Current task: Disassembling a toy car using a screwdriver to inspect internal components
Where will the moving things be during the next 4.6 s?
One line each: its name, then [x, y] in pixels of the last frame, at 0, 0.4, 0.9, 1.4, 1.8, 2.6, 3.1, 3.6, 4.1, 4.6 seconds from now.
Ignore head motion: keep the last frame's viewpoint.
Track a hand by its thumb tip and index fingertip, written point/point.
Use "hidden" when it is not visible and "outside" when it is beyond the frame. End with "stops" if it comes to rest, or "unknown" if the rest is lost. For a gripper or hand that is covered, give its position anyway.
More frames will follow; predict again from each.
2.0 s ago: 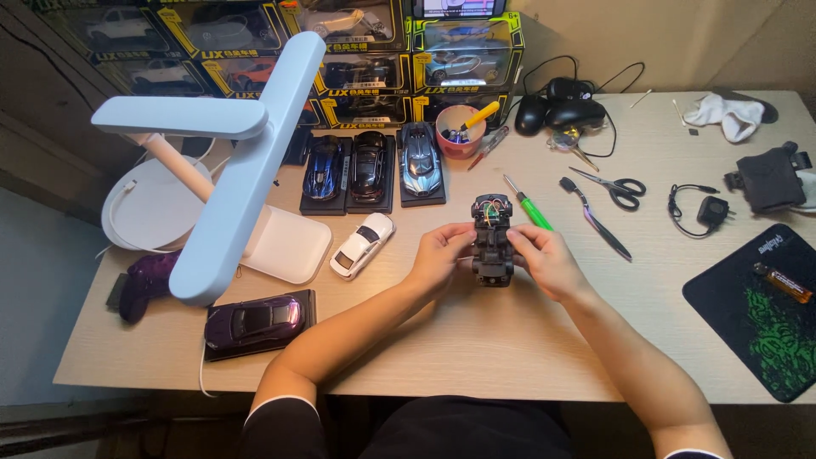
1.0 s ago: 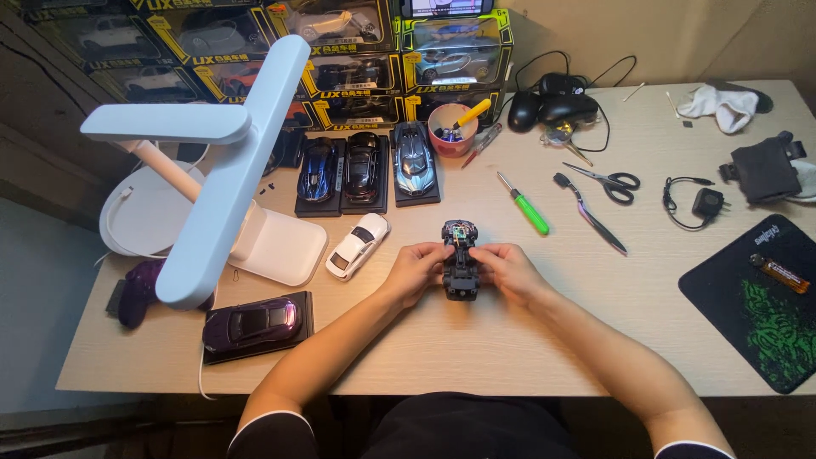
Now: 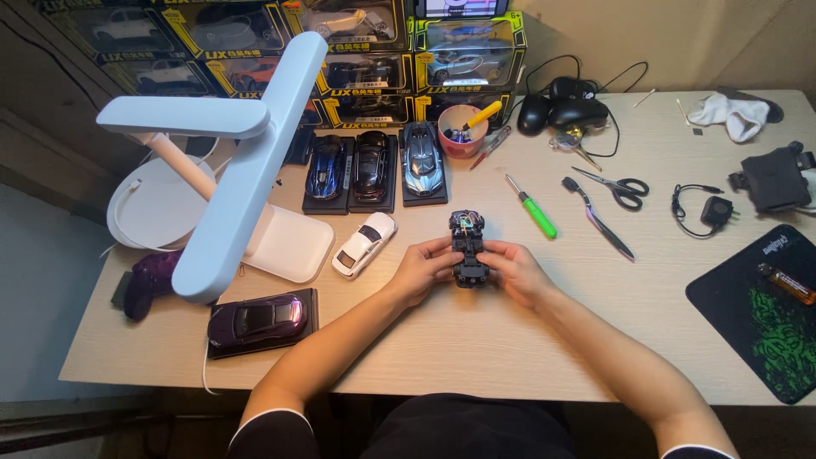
black toy car chassis: [469, 249] [469, 252] [472, 259] [462, 258] [440, 268] [439, 267] hidden hidden hidden hidden
white toy car body shell: [365, 244] [365, 244] [365, 244] [365, 244] [365, 244] [376, 239] [442, 261] [449, 246] [445, 248] [444, 252]
left hand: [465, 257]/[462, 240] [462, 261]/[460, 241] [464, 256]/[464, 250] [458, 251]/[455, 249] [433, 258]/[427, 256] [385, 255]/[365, 231] [457, 269]/[420, 236] [461, 249]/[425, 219] [454, 255]/[422, 222] [453, 271]/[425, 223]
right hand: [476, 257]/[469, 246] [473, 260]/[467, 246] [478, 252]/[470, 254] [476, 250]/[466, 248] [470, 272]/[465, 254] [471, 268]/[463, 258] stops

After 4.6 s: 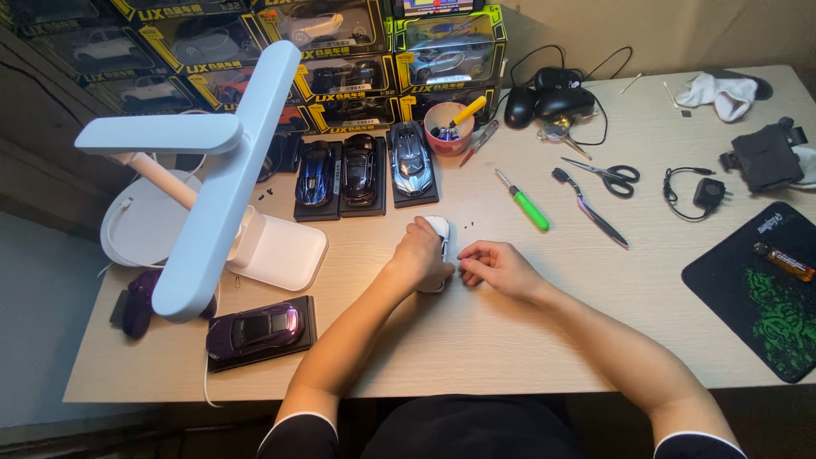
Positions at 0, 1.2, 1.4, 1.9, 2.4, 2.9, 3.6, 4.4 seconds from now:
black toy car chassis: hidden [455, 251] [455, 259] [420, 241] [416, 236] [420, 238] [423, 239] [427, 239]
white toy car body shell: [439, 250] [450, 240] [446, 249] [405, 242] [400, 241] [404, 241] [408, 242] [413, 242]
tiny black screw: [472, 223] [472, 223] [472, 223] [472, 223] [472, 223] [434, 235] [434, 242] hidden
left hand: [448, 268]/[418, 223] [443, 264]/[451, 230] [439, 273]/[447, 244] [430, 239]/[438, 232] [394, 213]/[429, 219] [396, 212]/[430, 223] [402, 213]/[438, 226] [408, 212]/[439, 226]
right hand: [464, 264]/[458, 258] [466, 253]/[476, 221] [469, 257]/[470, 234] [487, 225]/[486, 219] [473, 221]/[473, 218] [440, 234]/[438, 232] [439, 241]/[439, 239] [442, 239]/[440, 241]

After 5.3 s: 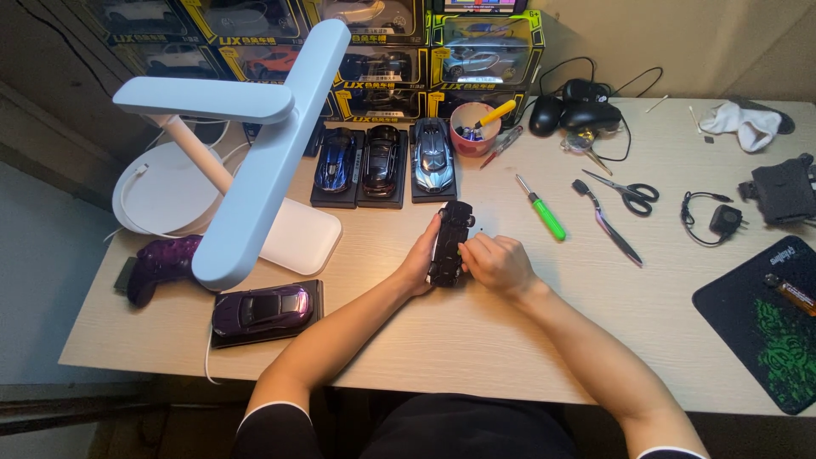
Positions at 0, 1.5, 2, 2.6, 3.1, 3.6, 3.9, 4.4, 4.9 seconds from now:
right hand: [459, 250]/[469, 253] [462, 242]/[459, 241] [464, 242]/[462, 243] [465, 243]/[466, 247] [463, 244]/[469, 249] [461, 244]/[466, 247] [465, 245]/[464, 236] [464, 244]/[461, 243] [465, 244]/[465, 244]

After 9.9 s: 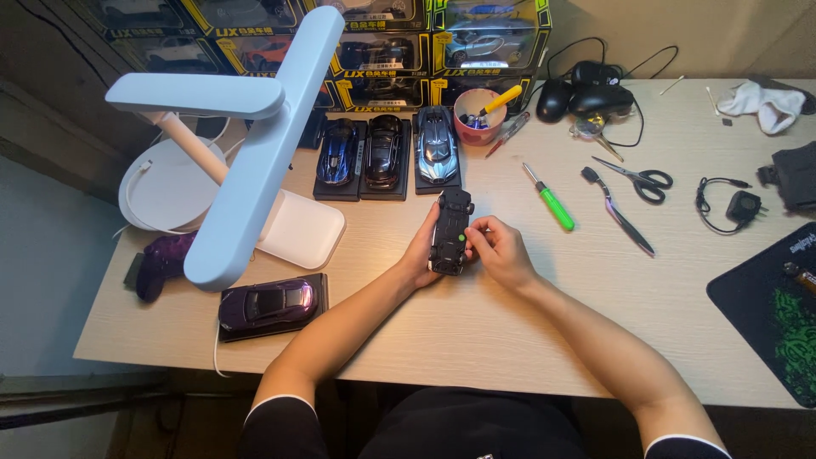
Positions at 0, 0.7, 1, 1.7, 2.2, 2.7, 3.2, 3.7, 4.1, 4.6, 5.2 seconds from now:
tiny black screw: hidden hidden hidden [485, 219] [465, 199] [436, 214] hidden hidden hidden hidden hidden
left hand: [438, 201]/[471, 224] [437, 202]/[471, 222] [433, 201]/[467, 220] [425, 202]/[464, 209] [426, 201]/[464, 214] [428, 201]/[459, 219] [426, 201]/[464, 213] [431, 202]/[466, 207] [430, 201]/[465, 206] [432, 203]/[463, 204] [436, 204]/[474, 220]
right hand: [470, 229]/[469, 233] [466, 230]/[467, 228] [469, 227]/[468, 227] [486, 219]/[486, 216] [470, 199]/[468, 194] [442, 218]/[439, 216] [432, 225]/[441, 223] [433, 229]/[446, 226] [432, 229]/[446, 225] [432, 230]/[445, 227] [434, 234]/[439, 191]

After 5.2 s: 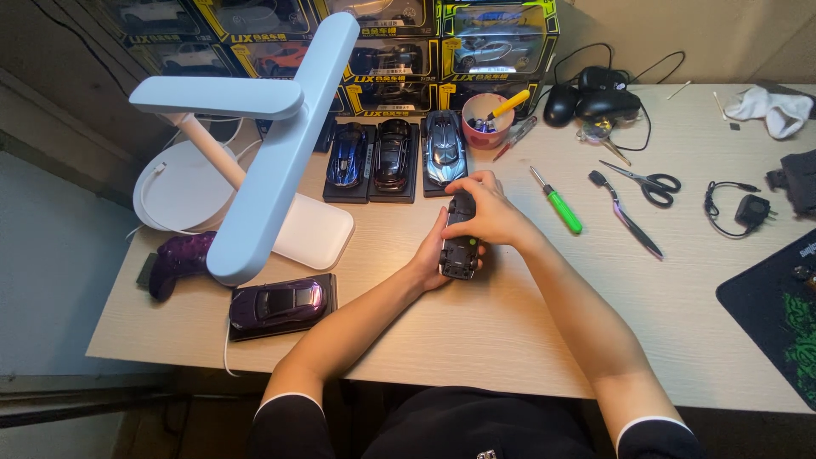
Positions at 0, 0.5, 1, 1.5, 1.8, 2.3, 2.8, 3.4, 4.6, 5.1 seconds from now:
green-handled screwdriver: [558, 203] [558, 203] [558, 203] [558, 203] [558, 202] [569, 163] [503, 191] [488, 198] [500, 210] [505, 209]
left hand: [445, 206]/[481, 223] [445, 205]/[481, 228] [443, 205]/[481, 226] [435, 203]/[475, 213] [432, 204]/[474, 212] [451, 232]/[474, 217] stops
right hand: [442, 235]/[448, 193] [444, 236]/[446, 197] [444, 228]/[447, 196] [547, 194]/[557, 186] [558, 234]/[576, 221] [581, 157]/[594, 135] [511, 184]/[512, 163] [494, 190]/[494, 171] [504, 201]/[514, 192] [501, 196]/[534, 195]

